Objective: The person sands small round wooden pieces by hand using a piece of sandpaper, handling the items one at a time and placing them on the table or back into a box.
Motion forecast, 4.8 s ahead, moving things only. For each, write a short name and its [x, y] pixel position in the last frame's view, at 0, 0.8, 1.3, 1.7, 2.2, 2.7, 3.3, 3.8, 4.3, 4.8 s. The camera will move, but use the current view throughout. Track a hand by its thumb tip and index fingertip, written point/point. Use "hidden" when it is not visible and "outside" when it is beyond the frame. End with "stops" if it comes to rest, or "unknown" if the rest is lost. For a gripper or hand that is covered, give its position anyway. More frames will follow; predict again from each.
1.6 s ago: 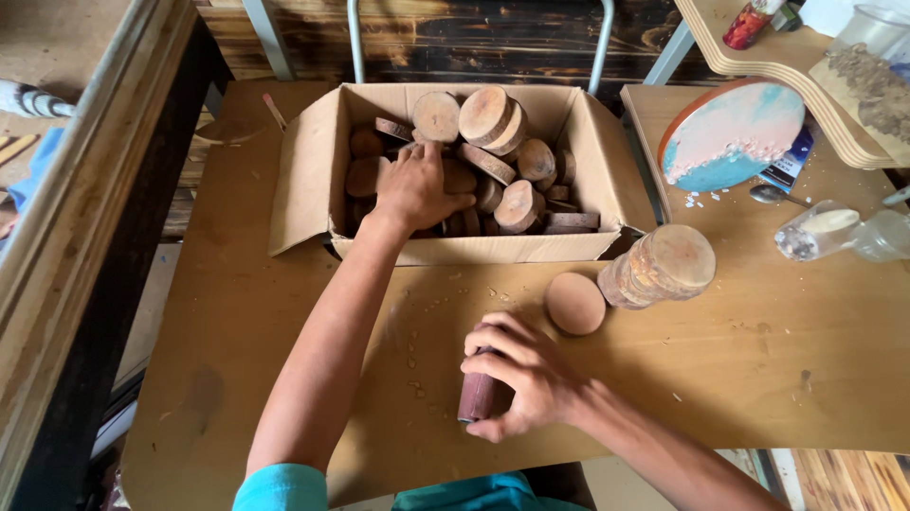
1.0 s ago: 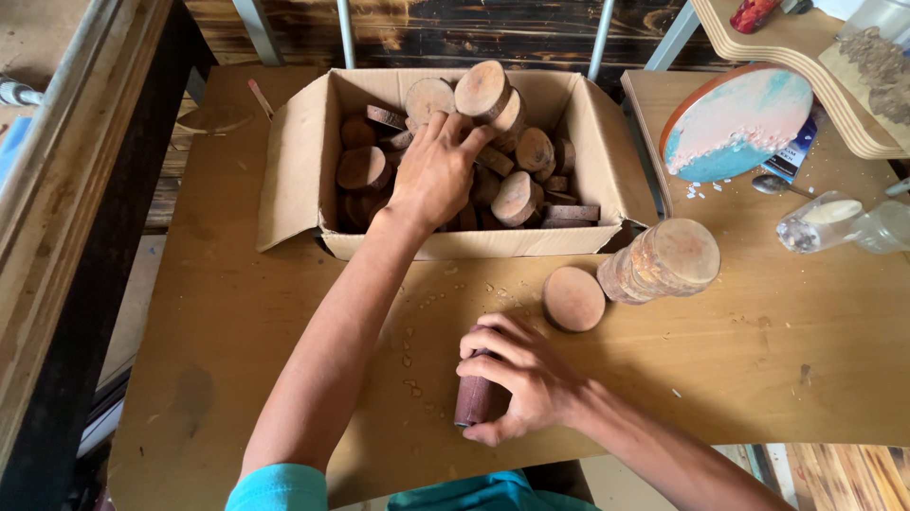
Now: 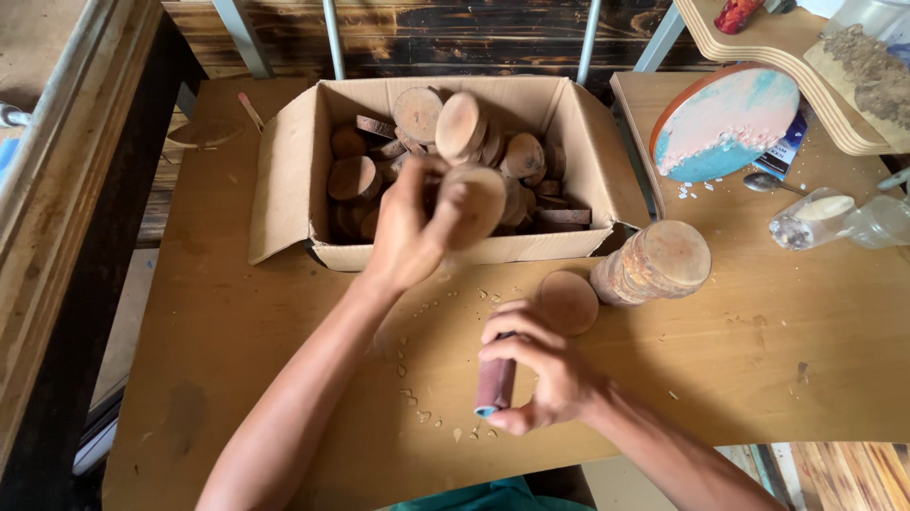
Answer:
rolled maroon sandpaper: [496, 378] [537, 325] [525, 334] [533, 340] [507, 333] [505, 313] [488, 328] [505, 302] [513, 275] [511, 283]
round wooden disc: [471, 204] [480, 296] [475, 308] [481, 319] [487, 322] [492, 331] [489, 324] [494, 328] stops
left hand: [458, 190]/[446, 174] [488, 361]/[465, 245] [487, 359]/[456, 265] [497, 373]/[462, 265] [500, 383]/[476, 280] [499, 384]/[486, 287] [498, 383]/[484, 287] [499, 382]/[489, 285] [498, 392]/[493, 289] [500, 393]/[498, 288]
right hand: [489, 416]/[489, 360] [554, 343]/[524, 298] [508, 374]/[521, 310] [529, 375]/[522, 312] [485, 367]/[504, 307] [484, 334]/[511, 287] [468, 377]/[490, 315] [489, 327]/[512, 295] [498, 311]/[521, 278] [496, 323]/[517, 285]

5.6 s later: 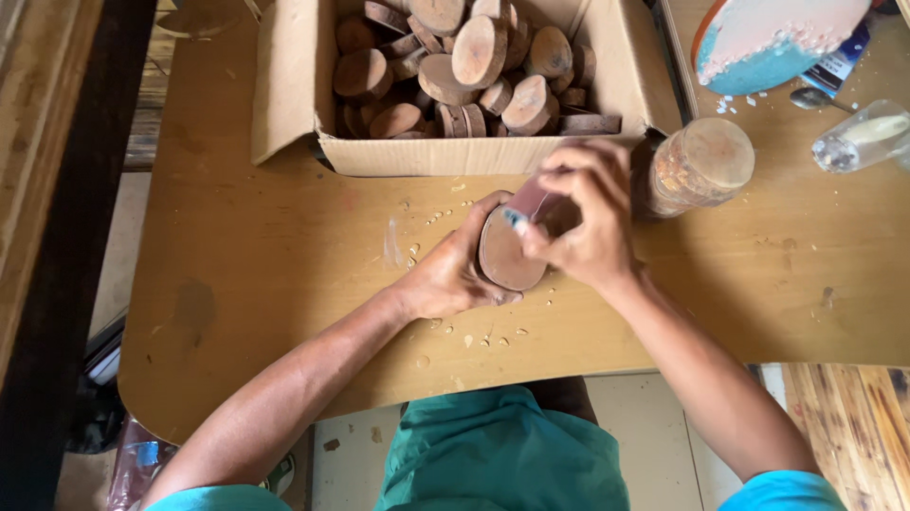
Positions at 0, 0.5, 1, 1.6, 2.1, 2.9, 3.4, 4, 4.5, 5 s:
rolled maroon sandpaper: [536, 193] [525, 196] [524, 197] [506, 250] [511, 243] [517, 218] [510, 233] [527, 200] [535, 177] [527, 180]
round wooden disc: [512, 247] [510, 239] [512, 242] [512, 243] [511, 241] [506, 227] [509, 232] stops
left hand: [516, 303]/[515, 199] [515, 295]/[512, 192] [508, 296]/[513, 195] [509, 298]/[522, 193] [505, 291]/[517, 194] [509, 285]/[506, 182] [503, 284]/[506, 183] [511, 287]/[508, 186] [515, 287]/[516, 184] [507, 292]/[511, 188]
right hand: [517, 219]/[540, 185] [504, 239]/[533, 195] [501, 241]/[527, 198] [472, 290]/[497, 247] [480, 273]/[513, 231] [496, 274]/[512, 206] [493, 279]/[502, 214] [507, 231]/[526, 185] [513, 221]/[537, 172] [499, 220]/[526, 178]

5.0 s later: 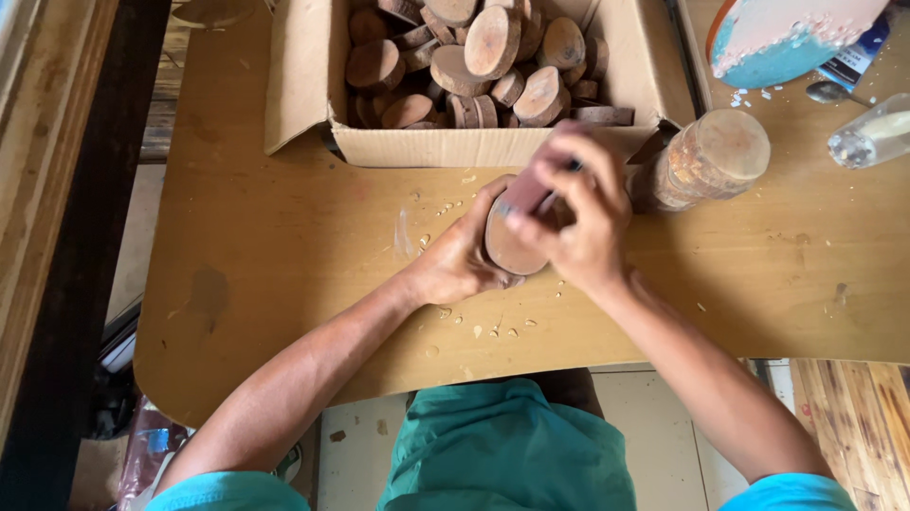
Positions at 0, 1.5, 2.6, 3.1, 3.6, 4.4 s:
rolled maroon sandpaper: [539, 173] [520, 206] [524, 210] [518, 233] [520, 239] [512, 221]
right hand: [511, 213]/[539, 171] [494, 248]/[518, 204] [498, 234]/[520, 191] [490, 294]/[503, 225] [502, 280]/[515, 224] [495, 250]/[512, 200]

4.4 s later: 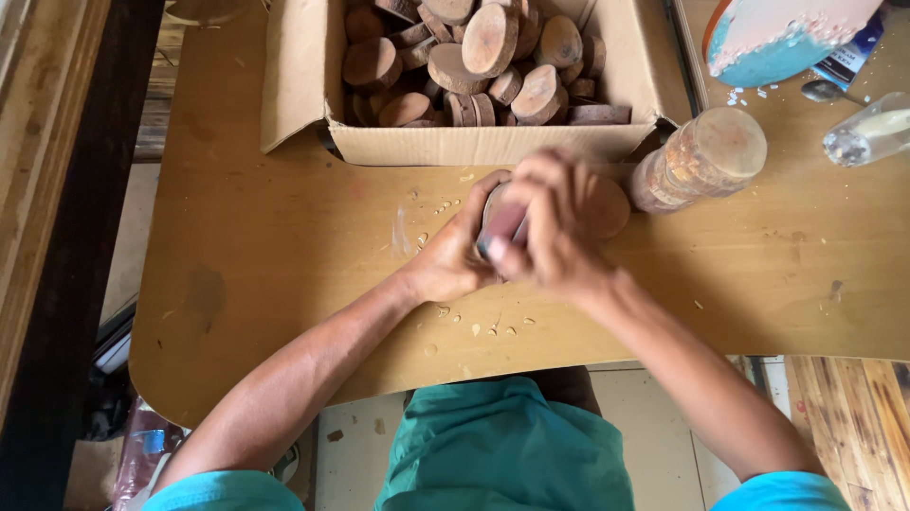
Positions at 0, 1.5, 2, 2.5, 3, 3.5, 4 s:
rolled maroon sandpaper: [509, 217] [517, 213] [529, 203] [539, 190] [539, 188] [534, 186] [534, 234]
right hand: [492, 246]/[509, 196] [497, 241]/[518, 190] [510, 227]/[533, 179] [518, 216]/[545, 166] [517, 212]/[545, 166] [514, 207]/[541, 166] [514, 264]/[538, 213]

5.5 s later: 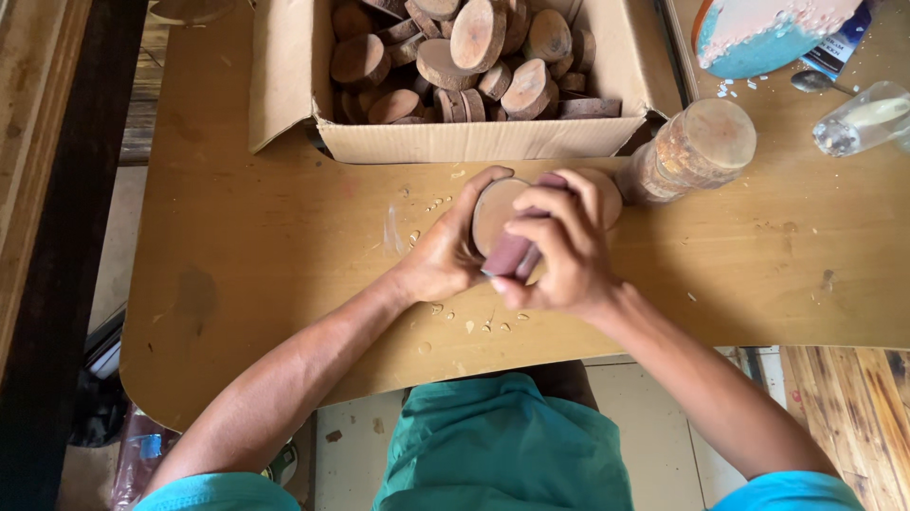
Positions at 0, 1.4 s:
rolled maroon sandpaper: [518, 238] [546, 242]
right hand: [489, 282]/[512, 231] [515, 270]/[541, 232]

